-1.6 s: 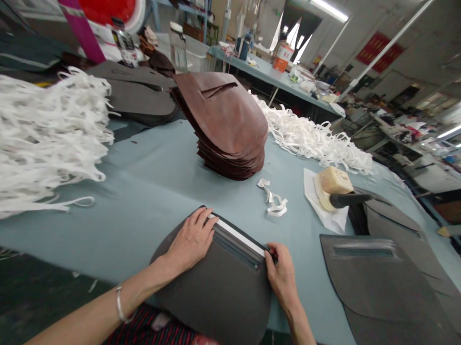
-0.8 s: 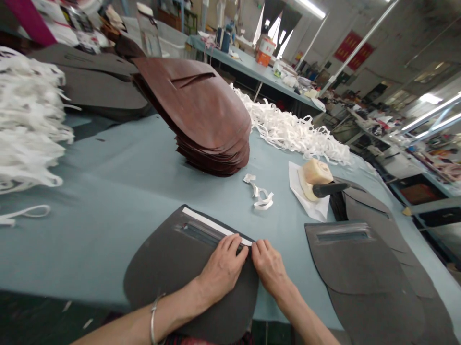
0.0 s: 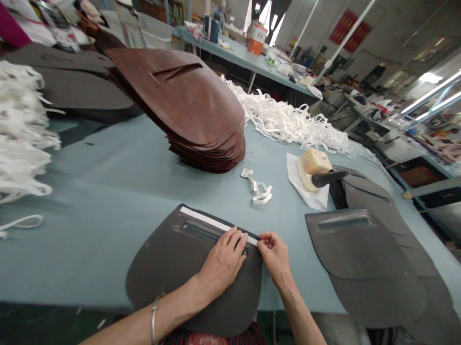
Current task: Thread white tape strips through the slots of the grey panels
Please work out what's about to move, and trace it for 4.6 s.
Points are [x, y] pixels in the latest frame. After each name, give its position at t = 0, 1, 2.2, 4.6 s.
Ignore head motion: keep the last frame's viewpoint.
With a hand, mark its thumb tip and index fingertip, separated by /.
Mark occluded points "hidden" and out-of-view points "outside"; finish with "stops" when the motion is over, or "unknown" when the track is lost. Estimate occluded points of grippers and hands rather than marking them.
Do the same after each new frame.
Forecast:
left hand: [244, 255]/[249, 238] [181, 211]/[192, 209] [195, 231]/[205, 221] [81, 220]/[95, 218]
right hand: [259, 242]/[260, 239] [209, 216]/[199, 212] [229, 235]/[217, 224] unknown

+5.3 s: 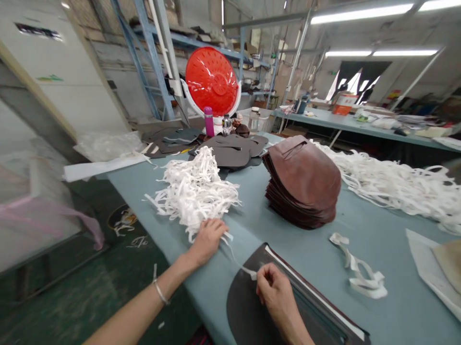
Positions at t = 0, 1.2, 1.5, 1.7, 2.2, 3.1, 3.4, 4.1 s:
narrow white tape strip: [236, 261] [331, 326] [329, 312] [330, 323] [323, 318] [320, 303] [328, 306] [336, 311]
left hand: [222, 233]/[229, 232] [289, 313]/[296, 311] [276, 290]/[283, 289] [278, 287]/[281, 292] [273, 280]/[269, 285] [264, 267]/[264, 272] [268, 269]/[269, 268] [266, 290]/[290, 289]
right hand: [258, 270]/[261, 279] [312, 323]/[305, 333] [336, 337]/[320, 324] outside/[330, 335] outside outside outside outside

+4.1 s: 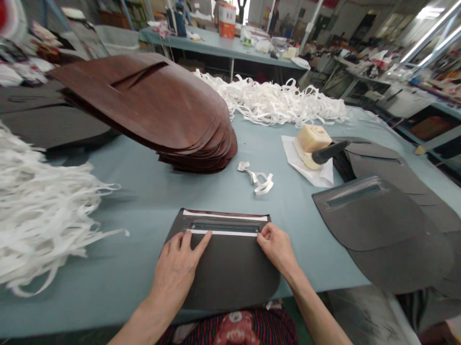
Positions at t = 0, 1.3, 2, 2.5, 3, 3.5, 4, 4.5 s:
grey slotted panel with brown reverse: [223, 259] [223, 259] [223, 259] [223, 259] [223, 259] [205, 264] [206, 248] [201, 231]
wide white tape strip: [225, 215] [225, 215] [225, 215] [225, 215] [225, 215] [225, 218] [238, 243] [186, 253]
narrow white tape strip: [224, 233] [152, 256] [152, 256] [152, 256] [152, 256] [186, 250] [197, 259] [181, 244]
left hand: [187, 250]/[210, 232] [171, 234]/[174, 228] [175, 236]/[185, 224] [177, 238]/[187, 225] [193, 243]/[202, 230] [192, 246]/[182, 223] [186, 236]/[188, 219] [186, 209]/[198, 202]
right hand: [263, 236]/[263, 238] [206, 227]/[203, 230] [237, 251]/[226, 245] [197, 236]/[190, 233] [245, 257]/[235, 248] [245, 258]/[234, 249] [212, 292]/[198, 293] [201, 258]/[196, 253]

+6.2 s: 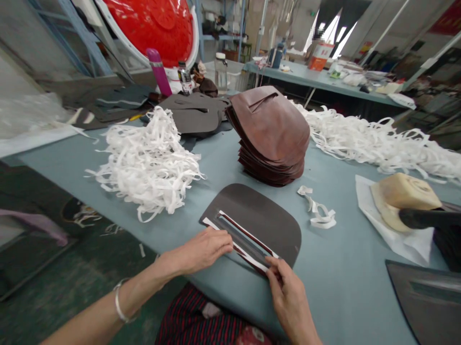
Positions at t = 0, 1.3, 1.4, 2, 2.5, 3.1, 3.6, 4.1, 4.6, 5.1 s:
narrow white tape strip: [249, 257] [243, 243] [244, 244] [243, 244] [242, 243] stops
left hand: [232, 247]/[232, 254] [213, 218]/[214, 221] [213, 218]/[214, 221] [215, 224]/[221, 221] [210, 239]/[232, 231] [228, 245]/[234, 227] [220, 234]/[222, 222] [219, 234]/[222, 221] [212, 233]/[224, 219] [216, 232]/[226, 222]
right hand: [271, 270]/[265, 265] [273, 266]/[273, 272] [273, 266]/[273, 273] [276, 265]/[274, 273] [278, 268]/[276, 274] [263, 261]/[256, 255] [266, 247]/[262, 252] [244, 233]/[240, 237] [248, 254]/[240, 244] [275, 278]/[266, 271]

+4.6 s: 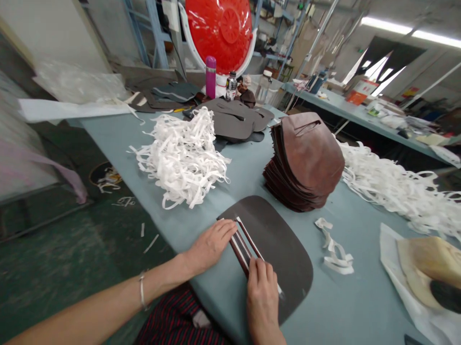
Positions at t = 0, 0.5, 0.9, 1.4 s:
left hand: [225, 240]/[240, 229] [228, 241]/[240, 234] [229, 241]/[239, 236] [238, 248]/[248, 247]
right hand: [256, 275]/[249, 261] [280, 313]/[272, 301] [284, 312]/[278, 298] [285, 314]/[279, 307]

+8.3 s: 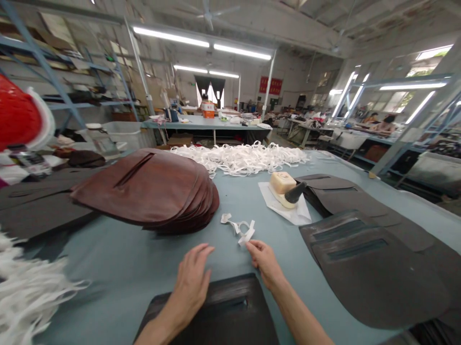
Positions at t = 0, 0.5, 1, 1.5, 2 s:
wide white tape strip: [247, 235] [260, 243] [297, 268] [238, 269] [199, 307]
left hand: [204, 270]/[212, 249] [238, 234]/[245, 235] [239, 219]/[237, 213] [242, 282]/[245, 276] [157, 318]/[157, 328]
right hand: [248, 243]/[248, 244] [291, 259]/[298, 270] [335, 295]/[342, 301] [261, 263]/[262, 256] [248, 290]/[249, 287]

